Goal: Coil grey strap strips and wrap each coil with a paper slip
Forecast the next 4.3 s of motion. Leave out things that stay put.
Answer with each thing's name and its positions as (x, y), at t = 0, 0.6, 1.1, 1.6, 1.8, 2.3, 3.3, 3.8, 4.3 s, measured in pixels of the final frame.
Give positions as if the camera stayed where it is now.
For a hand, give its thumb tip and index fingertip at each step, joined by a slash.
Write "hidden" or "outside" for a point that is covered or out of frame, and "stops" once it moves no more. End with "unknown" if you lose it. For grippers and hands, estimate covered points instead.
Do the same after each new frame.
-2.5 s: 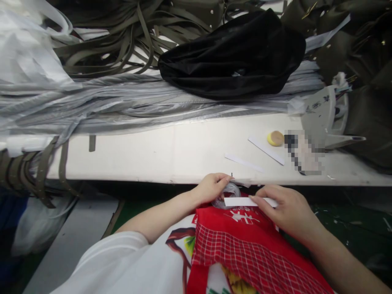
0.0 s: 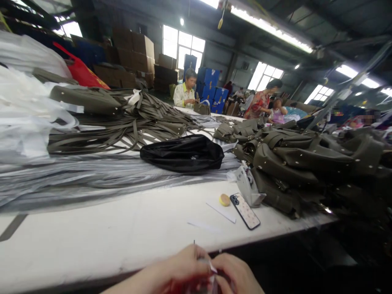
grey strap strip: (208, 283) (190, 213) (190, 216) (205, 215) (218, 209) (215, 212) (201, 176) (185, 150) (185, 150)
white paper slip: (213, 268) (189, 210) (192, 207) (206, 213) (219, 205) (216, 208) (206, 180) hidden hidden
left hand: (217, 272)/(213, 274) (194, 208)/(192, 206) (195, 203)/(196, 207) (209, 209)/(209, 211) (223, 210)/(220, 209) (219, 211)/(219, 208) (208, 181)/(209, 173) (181, 181)/(182, 180) (171, 175)/(168, 171)
right hand: (221, 284)/(209, 266) (232, 201)/(230, 200) (259, 188)/(258, 194) (262, 206)/(261, 212) (246, 210)/(242, 214) (221, 216)/(219, 223) unknown

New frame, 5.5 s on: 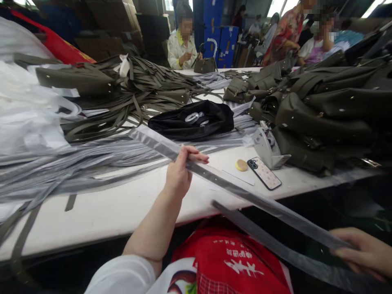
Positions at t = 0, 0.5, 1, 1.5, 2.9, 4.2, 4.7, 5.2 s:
grey strap strip: (263, 204) (241, 206) (234, 228) (244, 212) (277, 200) (253, 220) (242, 206) (240, 200)
left hand: (189, 149)/(200, 156) (254, 234)/(254, 228) (234, 223)/(229, 241) (235, 186)/(241, 183) (255, 199)/(239, 203) (252, 218)/(234, 229) (244, 194)/(237, 216) (237, 186)/(235, 209)
right hand: (314, 242)/(313, 247) (246, 206)/(236, 212) (244, 223)/(250, 228) (253, 233)/(247, 253) (279, 214)/(273, 210) (252, 167)/(255, 159) (251, 166)/(255, 160) (251, 175)/(252, 167)

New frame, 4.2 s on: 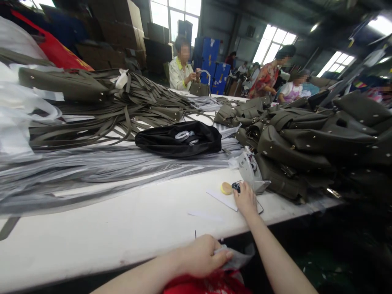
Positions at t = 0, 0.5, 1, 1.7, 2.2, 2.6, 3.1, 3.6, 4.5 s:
grey strap strip: (234, 256) (224, 239) (223, 232) (224, 203) (219, 232) (227, 223) outside outside (194, 256)
white paper slip: (205, 216) (205, 216) (205, 216) (205, 216) (205, 216) (205, 216) (205, 216) (205, 216) (206, 202)
left hand: (233, 254)/(214, 268) (227, 225)/(219, 250) (220, 215)/(217, 242) (236, 220)/(225, 216) (220, 204)/(224, 233) (218, 201)/(232, 216) (218, 268)/(226, 255) (213, 284)/(221, 287) (196, 236)/(199, 237)
right hand: (236, 191)/(240, 183) (236, 190)/(240, 184) (235, 201)/(236, 191) (251, 248)/(245, 259) (244, 237)/(236, 245) (234, 233)/(222, 248) outside (210, 286)/(208, 283) (214, 207)/(214, 210)

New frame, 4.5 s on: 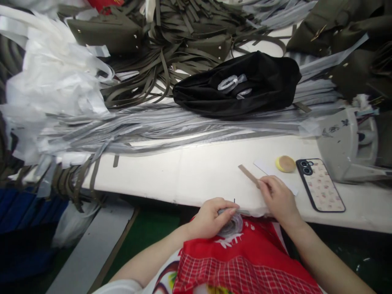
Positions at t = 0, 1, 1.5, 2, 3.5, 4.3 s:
grey strap strip: (230, 224) (244, 231) (240, 230) (246, 223) (250, 241) (250, 243)
white paper slip: (251, 176) (253, 242) hidden hidden (262, 226) (259, 227)
left hand: (234, 209)/(238, 208) (252, 210)/(255, 216) (253, 215)/(250, 226) (253, 214)/(252, 224) (261, 233)/(256, 240) (259, 236)/(262, 240)
right hand: (261, 184)/(260, 186) (259, 242)/(259, 248) (246, 232)/(246, 232) (253, 231)/(255, 234) (300, 169)/(318, 170) (257, 215)/(254, 223)

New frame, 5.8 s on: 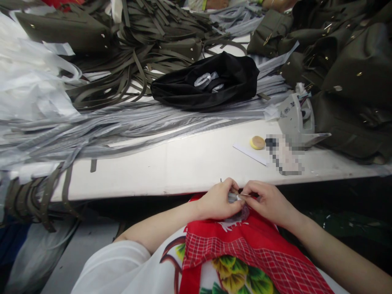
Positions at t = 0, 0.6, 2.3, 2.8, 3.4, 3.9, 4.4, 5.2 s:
grey strap strip: (236, 206) (236, 191) (239, 163) (244, 164) (206, 74) stops
white paper slip: (240, 198) (236, 193) (239, 159) (244, 166) hidden hidden hidden hidden
left hand: (241, 203)/(239, 195) (240, 188)/(238, 183) (246, 164)/(239, 157) (248, 172)/(249, 164) (225, 95)/(227, 80) (203, 119)/(205, 118) (198, 119)/(193, 115) (219, 118)/(228, 126)
right hand: (244, 198)/(243, 202) (300, 165)/(293, 159) (244, 168)/(245, 177) (238, 166)/(236, 170) (244, 177)/(248, 188) (252, 181)/(252, 190) (248, 181)/(249, 190) (260, 224)/(252, 220)

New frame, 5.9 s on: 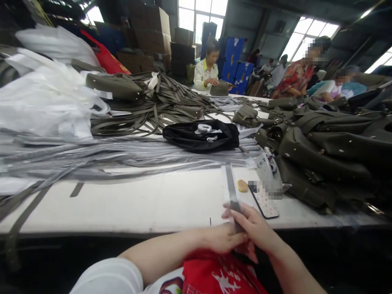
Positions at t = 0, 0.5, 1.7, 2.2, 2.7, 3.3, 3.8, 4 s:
grey strap strip: (236, 212) (228, 214) (234, 228) (247, 215) (241, 230) (241, 226) (231, 202) (222, 202)
left hand: (253, 235)/(255, 257) (222, 212)/(232, 193) (233, 229)/(240, 247) (234, 226)/(230, 239) (242, 222)/(234, 249) (243, 214)/(238, 239) (227, 181)/(237, 196) (219, 169)/(229, 169)
right hand: (235, 209)/(228, 208) (241, 227)/(238, 240) (242, 246)/(238, 234) (260, 208)/(257, 224) (254, 194)/(258, 186) (254, 194)/(258, 186) (223, 232)/(215, 226) (215, 244)/(205, 250)

